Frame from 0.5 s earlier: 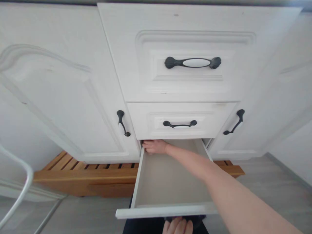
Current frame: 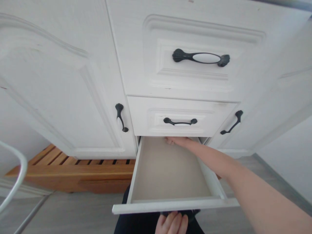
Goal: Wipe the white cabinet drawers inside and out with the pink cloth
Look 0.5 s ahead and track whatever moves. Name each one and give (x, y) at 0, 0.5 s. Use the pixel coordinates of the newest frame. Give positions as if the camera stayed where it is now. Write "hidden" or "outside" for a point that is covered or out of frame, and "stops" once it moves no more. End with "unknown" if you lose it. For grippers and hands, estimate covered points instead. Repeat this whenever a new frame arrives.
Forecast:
pink patterned cloth: (167, 152) (191, 160)

